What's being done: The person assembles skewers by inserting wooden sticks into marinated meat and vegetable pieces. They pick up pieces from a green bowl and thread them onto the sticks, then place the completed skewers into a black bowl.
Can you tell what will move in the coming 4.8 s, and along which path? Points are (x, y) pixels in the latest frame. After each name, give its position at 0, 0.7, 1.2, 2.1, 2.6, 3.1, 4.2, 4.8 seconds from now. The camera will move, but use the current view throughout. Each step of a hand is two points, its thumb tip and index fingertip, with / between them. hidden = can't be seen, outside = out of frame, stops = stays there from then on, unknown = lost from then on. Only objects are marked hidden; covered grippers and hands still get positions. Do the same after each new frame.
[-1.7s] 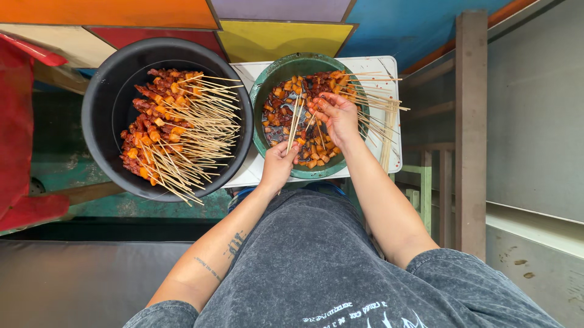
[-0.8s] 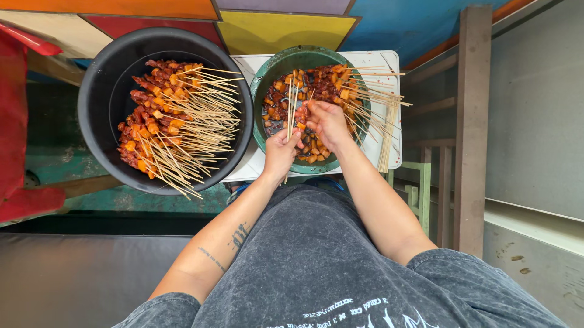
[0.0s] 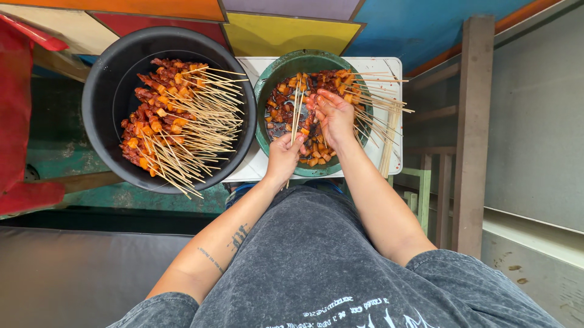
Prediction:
bunch of bare wooden sticks: (296, 118) (270, 117) (273, 120) (291, 122) (294, 123) (300, 124) (292, 124) (279, 131)
wooden meat skewer: (307, 125) (283, 118) (286, 118) (304, 125) (305, 127) (312, 124) (307, 125) (343, 87)
left hand: (302, 138)/(307, 136) (279, 136)/(283, 135) (281, 140)/(285, 137) (295, 143)/(299, 142) (297, 144)/(301, 145) (302, 144)/(306, 145) (296, 140)/(303, 141) (279, 149)/(283, 149)
right hand: (319, 98)/(318, 91) (302, 121)/(299, 109) (307, 121)/(307, 113) (320, 101)/(318, 101) (326, 98)/(323, 95) (325, 106)/(324, 104) (310, 117)/(307, 117) (338, 100)/(336, 98)

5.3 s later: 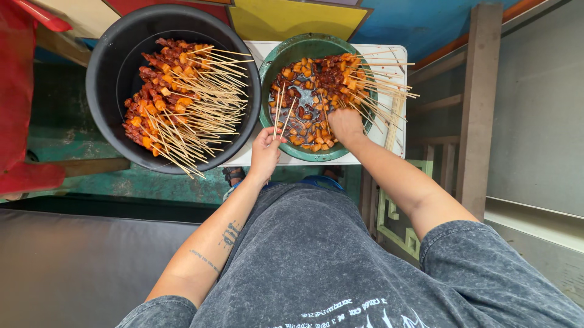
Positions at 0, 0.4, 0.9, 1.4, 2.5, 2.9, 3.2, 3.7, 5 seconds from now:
bunch of bare wooden sticks: (276, 117) (289, 117) (288, 117) (281, 95) (273, 94) (280, 103) (283, 112) (292, 111) (299, 109)
wooden meat skewer: (287, 118) (303, 118) (302, 116) (291, 104) (283, 99) (292, 108) (298, 113) (308, 117) (311, 114)
left hand: (280, 138)/(281, 131) (292, 136)/(293, 134) (293, 133)/(294, 134) (286, 115)/(288, 113) (279, 114)/(281, 111) (283, 123)/(286, 120) (288, 128)/(290, 127) (298, 130)/(301, 131) (305, 127)/(311, 128)
right hand: (336, 120)/(338, 122) (323, 100)/(322, 97) (322, 92)/(325, 84) (302, 97)/(302, 89) (296, 96)/(299, 89) (309, 83)/(305, 80) (318, 83)/(316, 82) (323, 94)/(321, 92) (323, 89)/(318, 93)

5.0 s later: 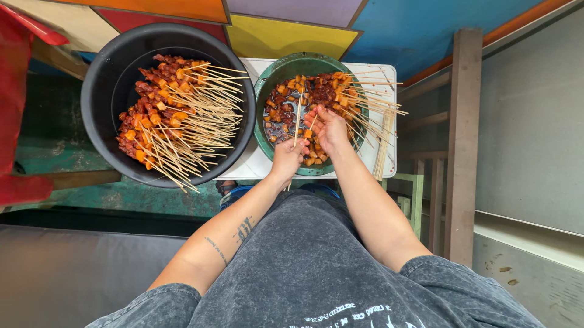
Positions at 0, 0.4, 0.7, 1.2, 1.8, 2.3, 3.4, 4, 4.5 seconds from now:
bunch of bare wooden sticks: (297, 125) (292, 126) (289, 124) (291, 124) (291, 120) (286, 123) (275, 114) (257, 127) (279, 126)
wooden meat skewer: (309, 130) (306, 133) (302, 126) (304, 130) (303, 129) (300, 131) (290, 125) (272, 125) (294, 134)
left hand: (303, 142)/(309, 144) (302, 143)/(304, 142) (299, 136)/(303, 139) (299, 141)/(302, 140) (299, 140)/(302, 140) (295, 141)/(299, 142) (286, 135)/(290, 135) (269, 142)/(272, 140) (287, 149)/(289, 146)
right hand: (321, 106)/(316, 110) (316, 109)/(313, 112) (307, 116)/(304, 119) (325, 102)/(317, 103) (317, 104)/(311, 107) (309, 110)/(304, 113) (295, 117)/(293, 116) (291, 112)/(288, 106) (316, 103)/(314, 98)

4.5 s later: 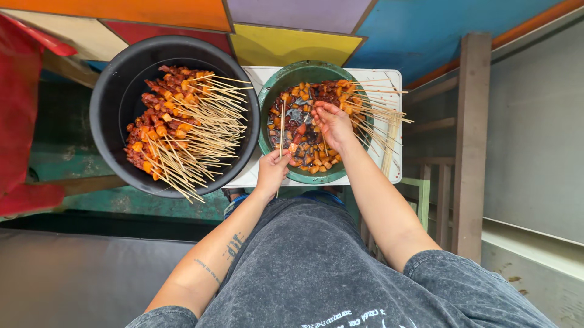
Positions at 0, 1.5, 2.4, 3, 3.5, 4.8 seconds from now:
bunch of bare wooden sticks: (282, 133) (285, 122) (274, 128) (281, 127) (293, 128) (258, 142)
wooden meat skewer: (297, 140) (335, 96) hidden hidden hidden hidden
wooden meat skewer: hidden hidden hidden hidden (304, 125) (268, 131)
left hand: (290, 155)/(292, 152) (287, 145)/(293, 145) (277, 147)/(276, 143) (286, 147)/(286, 145) (293, 143)/(293, 144) (264, 149)/(268, 144)
right hand: (319, 109)/(317, 104) (324, 106)/(320, 97) (303, 103)/(295, 94) (314, 97)/(313, 93) (321, 103)/(321, 98) (295, 115)/(286, 107)

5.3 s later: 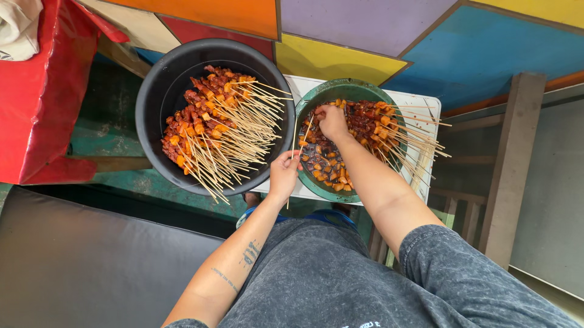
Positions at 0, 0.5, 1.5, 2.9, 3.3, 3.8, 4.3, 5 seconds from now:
bunch of bare wooden sticks: (294, 146) (307, 147) (327, 151) (322, 139) (333, 139) (334, 139) (336, 140) (332, 135)
wooden meat skewer: (304, 138) (319, 143) (337, 154) (332, 141) (341, 145) (343, 144) (342, 146) (339, 140)
left hand: (298, 157)/(302, 153) (310, 161)/(314, 157) (327, 166)/(332, 167) (325, 155)/(329, 152) (333, 158)/(337, 156) (334, 158)/(336, 155) (334, 158)/(336, 156) (331, 153)/(335, 150)
right hand: (323, 118)/(318, 112) (338, 113)/(338, 110) (358, 134)/(357, 127) (344, 140)/(343, 130) (365, 125)/(361, 119) (378, 116)/(378, 110) (369, 117)/(362, 119) (345, 130)/(338, 133)

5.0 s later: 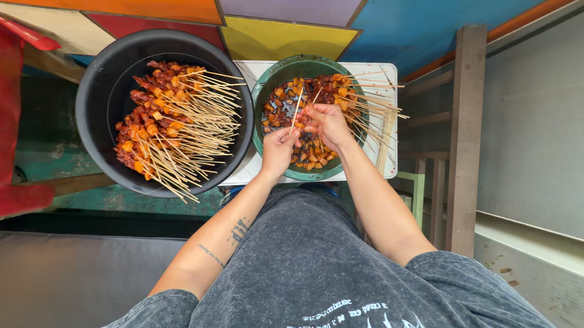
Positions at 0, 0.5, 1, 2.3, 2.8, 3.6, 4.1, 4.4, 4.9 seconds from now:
bunch of bare wooden sticks: (296, 114) (291, 120) (259, 108) (289, 125) (300, 124) (299, 125) (297, 123) (298, 117) (298, 116)
wooden meat skewer: (304, 118) (304, 113) (269, 103) (300, 124) (310, 125) (311, 124) stops
left hand: (298, 132)/(302, 130) (297, 130)/(302, 132) (267, 122)/(271, 118) (292, 143)/(295, 141) (302, 141)/(306, 139) (304, 140)/(307, 137) (303, 136)/(308, 136) (303, 135)/(305, 132) (302, 135)/(306, 131)
right hand: (308, 107)/(302, 112) (306, 112)/(303, 109) (298, 99)/(295, 95) (323, 93)/(317, 89) (332, 96)/(329, 92) (324, 102)/(321, 100) (319, 108)/(318, 105) (319, 108)/(321, 102) (323, 108)/(325, 100)

